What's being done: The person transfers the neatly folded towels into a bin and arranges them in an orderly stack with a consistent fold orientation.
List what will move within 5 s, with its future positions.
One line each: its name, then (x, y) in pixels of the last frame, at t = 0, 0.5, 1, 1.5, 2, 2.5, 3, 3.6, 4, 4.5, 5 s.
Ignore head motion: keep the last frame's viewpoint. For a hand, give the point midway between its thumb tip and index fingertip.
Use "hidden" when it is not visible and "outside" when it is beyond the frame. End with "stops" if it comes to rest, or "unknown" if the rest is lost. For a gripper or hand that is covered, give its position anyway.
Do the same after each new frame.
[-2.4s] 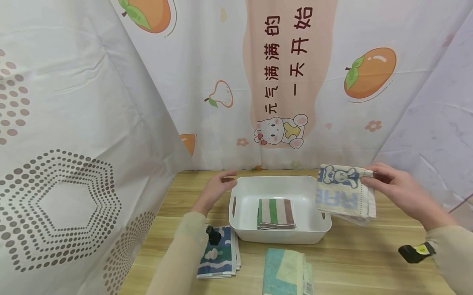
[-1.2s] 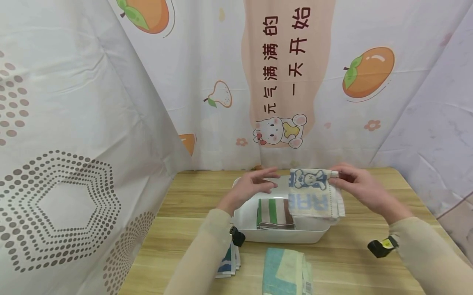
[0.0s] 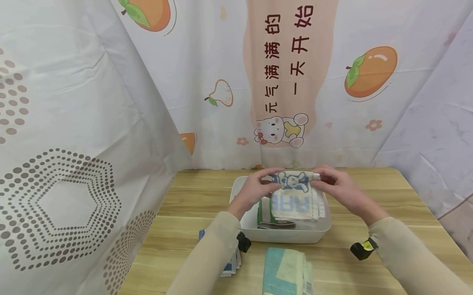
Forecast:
cream towel with blue rabbit print: (296, 195) (288, 192) (289, 191) (289, 192) (284, 192) (283, 192) (279, 192) (282, 190) (281, 188) stops
left hand: (282, 179) (277, 176) (275, 173) (275, 172) (273, 172) (272, 172) (270, 171) (270, 171) (267, 169) (269, 173) (268, 175)
right hand: (309, 181) (307, 182) (308, 180) (305, 176) (300, 180) (298, 183) (296, 182) (296, 180) (295, 176) (293, 173) (292, 173)

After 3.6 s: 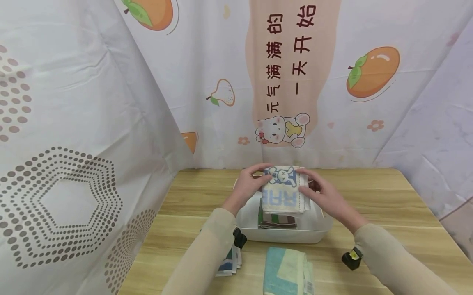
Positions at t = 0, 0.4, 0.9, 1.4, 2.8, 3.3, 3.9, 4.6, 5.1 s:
cream towel with blue rabbit print: (283, 189) (282, 187) (281, 186) (279, 186) (278, 191) (278, 196) (278, 201) stops
left hand: (271, 171) (269, 169) (270, 172) (270, 175) (268, 180) (268, 186) (267, 193) (267, 198) (266, 201)
right hand: (297, 180) (296, 176) (294, 173) (293, 173) (287, 180) (284, 185) (283, 191) (283, 196) (283, 198)

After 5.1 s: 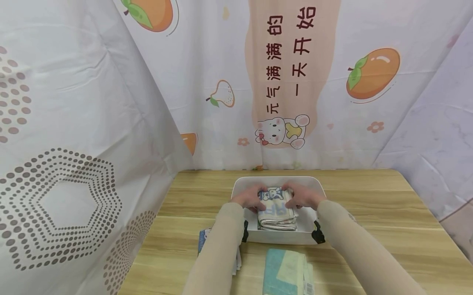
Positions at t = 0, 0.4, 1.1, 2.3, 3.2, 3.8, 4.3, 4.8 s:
left hand: (266, 202) (266, 204) (266, 205) (267, 207) (266, 204) (260, 196) (243, 187) (235, 194)
right hand: (283, 200) (285, 202) (286, 206) (287, 209) (289, 205) (291, 204) (298, 208) (303, 212)

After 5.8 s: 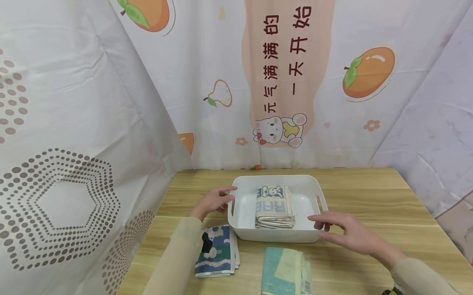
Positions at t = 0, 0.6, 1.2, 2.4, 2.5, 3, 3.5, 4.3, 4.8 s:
right hand: (314, 231) (313, 253) (308, 266) (293, 266) (291, 265) (289, 267) (288, 269) (292, 269) (291, 259)

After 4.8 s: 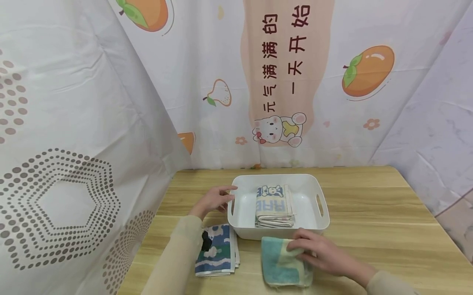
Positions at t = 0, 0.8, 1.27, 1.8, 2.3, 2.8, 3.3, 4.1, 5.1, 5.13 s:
teal and pale yellow towel: (286, 262) (285, 242) (284, 230) (283, 219) (284, 211) (284, 206) (283, 205) (277, 202) (273, 194) (273, 194)
left hand: (233, 195) (234, 195) (233, 195) (232, 187) (244, 182) (259, 185) (268, 194) (270, 192) (263, 182) (263, 182)
right hand: (291, 258) (291, 236) (293, 225) (293, 214) (294, 206) (295, 201) (294, 200) (289, 195) stops

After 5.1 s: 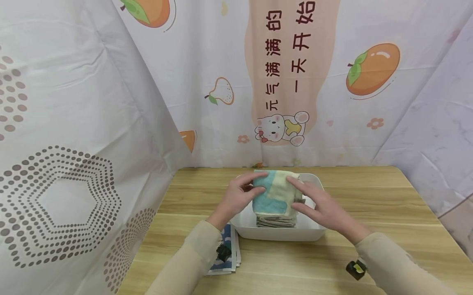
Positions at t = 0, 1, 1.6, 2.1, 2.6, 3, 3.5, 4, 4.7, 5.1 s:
right hand: (291, 194) (288, 188) (286, 184) (285, 180) (283, 178) (282, 179) (281, 180) (280, 183) (280, 190) (282, 191)

